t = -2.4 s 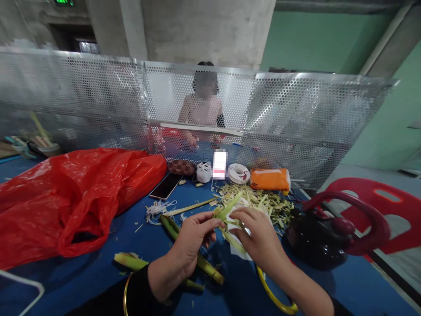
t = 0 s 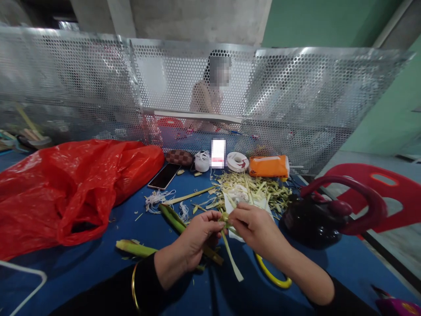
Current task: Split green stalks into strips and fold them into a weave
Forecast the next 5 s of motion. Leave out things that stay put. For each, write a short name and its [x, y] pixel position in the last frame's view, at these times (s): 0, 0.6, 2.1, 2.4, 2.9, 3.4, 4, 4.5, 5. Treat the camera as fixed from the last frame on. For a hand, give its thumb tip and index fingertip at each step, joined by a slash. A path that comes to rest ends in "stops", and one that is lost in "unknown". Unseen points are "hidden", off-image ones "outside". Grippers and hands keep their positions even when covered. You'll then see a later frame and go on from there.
woven green stalk strips: [224, 219] [227, 221] [233, 233] [236, 236] [238, 234] [232, 224] [224, 221] [226, 221] [221, 222]
left hand: [227, 227]/[224, 220] [232, 226]/[225, 221] [232, 241]/[230, 236] [238, 244]/[234, 245] [244, 245]/[236, 252] [238, 228]/[238, 236] [235, 225]/[227, 233] [235, 230]/[229, 236] [234, 229]/[229, 238]
right hand: [232, 217]/[234, 231] [236, 221]/[235, 231] [231, 212]/[234, 223] [238, 197]/[240, 209] [242, 194]/[243, 204] [240, 202]/[238, 205] [227, 210]/[235, 222] [232, 206]/[235, 220] [229, 219]/[221, 222]

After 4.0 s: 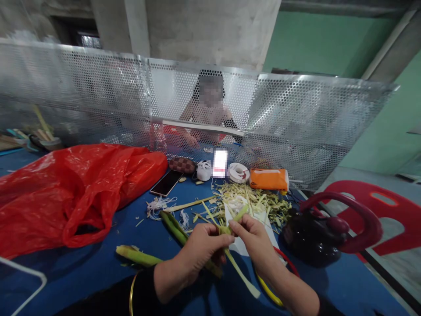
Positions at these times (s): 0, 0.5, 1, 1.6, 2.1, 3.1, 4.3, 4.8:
woven green stalk strips: [226, 231] [228, 231] [223, 231] [229, 238] [223, 221] [224, 225] [222, 217] [220, 218]
left hand: [236, 235]/[229, 243] [237, 240]/[231, 246] [236, 239]/[230, 248] [234, 225]/[233, 240] [235, 230]/[225, 226] [234, 231]/[233, 227] [229, 224]/[224, 213] [226, 222]/[222, 216]
right hand: [229, 220]/[236, 233] [234, 216]/[237, 230] [231, 228]/[223, 231] [233, 225]/[228, 225] [232, 234]/[238, 249] [227, 265]/[214, 254] [233, 224]/[232, 226] [228, 243]/[224, 251]

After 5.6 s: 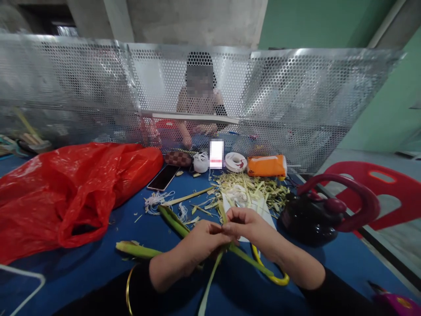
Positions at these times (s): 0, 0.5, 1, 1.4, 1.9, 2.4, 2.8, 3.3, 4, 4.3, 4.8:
woven green stalk strips: [225, 236] [227, 233] [223, 221] [226, 226] [227, 224] [227, 226] [226, 228] [224, 230] stops
left hand: [238, 237]/[238, 246] [232, 225]/[230, 238] [228, 216]/[224, 229] [232, 230]/[231, 234] [231, 228]/[232, 230] [235, 229]/[232, 234] [235, 233]/[231, 237] [229, 238]/[231, 238] [229, 239]/[229, 238] [231, 242]/[230, 240] [237, 241]/[231, 241]
right hand: [221, 223]/[228, 228] [232, 202]/[233, 209] [226, 209]/[227, 218] [227, 208]/[230, 222] [228, 208]/[227, 215] [225, 214]/[229, 220] [225, 213]/[227, 218] [229, 223]/[223, 223] [229, 228]/[228, 234] [231, 228]/[233, 237] [232, 232]/[235, 239]

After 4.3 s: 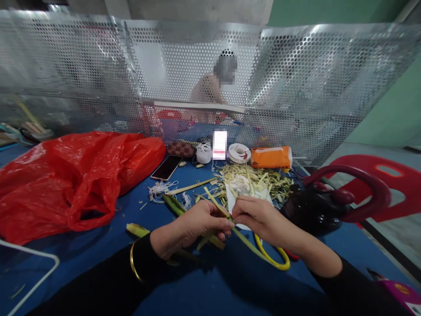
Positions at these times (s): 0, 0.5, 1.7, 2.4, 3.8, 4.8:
woven green stalk strips: [230, 219] [229, 221] [230, 221] [229, 219] [222, 208] [228, 216]
left hand: [235, 229]/[234, 228] [241, 229]/[234, 229] [233, 225]/[232, 229] [230, 222]/[231, 228] [227, 211]/[225, 212] [236, 216]/[232, 221]
right hand: [234, 216]/[236, 225] [236, 220]/[238, 226] [238, 209]/[243, 221] [235, 211]/[239, 220] [247, 195]/[255, 207] [236, 192]/[233, 203]

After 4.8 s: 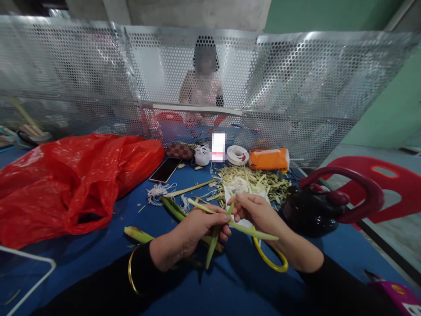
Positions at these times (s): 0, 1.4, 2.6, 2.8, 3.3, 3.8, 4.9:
woven green stalk strips: [226, 219] [227, 229] [227, 201] [225, 202] [223, 202] [221, 198] [225, 212]
left hand: [234, 218]/[230, 223] [242, 243]/[241, 251] [231, 206]/[231, 200] [232, 209]/[230, 199] [228, 205]/[227, 200] [224, 197]/[226, 198] [235, 212]/[232, 213]
right hand: [234, 194]/[231, 205] [224, 224]/[227, 228] [218, 220]/[217, 227] [223, 215]/[225, 232] [222, 223]/[233, 238] [223, 216]/[229, 233] [237, 202]/[233, 202]

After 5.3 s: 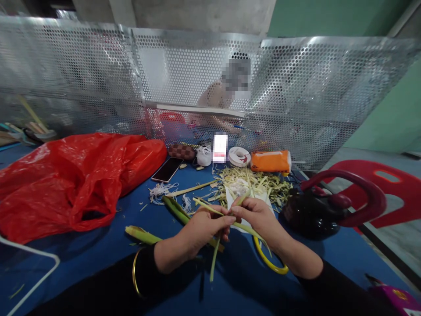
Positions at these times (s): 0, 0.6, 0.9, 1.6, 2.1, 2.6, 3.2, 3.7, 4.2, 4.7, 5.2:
woven green stalk strips: [227, 218] [227, 220] [226, 221] [228, 218] [225, 217] [228, 222] [223, 215] [225, 215] [228, 230] [233, 215] [226, 214]
left hand: [238, 219]/[236, 222] [235, 221]/[235, 225] [235, 229]/[234, 231] [233, 214]/[237, 223] [233, 215]/[227, 214] [239, 231]/[232, 229] [232, 211]/[224, 213] [233, 214]/[227, 216] [227, 247]/[237, 253] [234, 210]/[235, 224] [234, 214]/[229, 210]
right hand: [230, 208]/[232, 214] [229, 208]/[232, 216] [229, 211]/[231, 221] [229, 205]/[233, 215] [233, 224]/[236, 229] [228, 210]/[232, 220] [234, 219]/[241, 230] [236, 208]/[235, 210] [231, 221]/[232, 228] [255, 193]/[249, 192] [243, 212]/[240, 217]

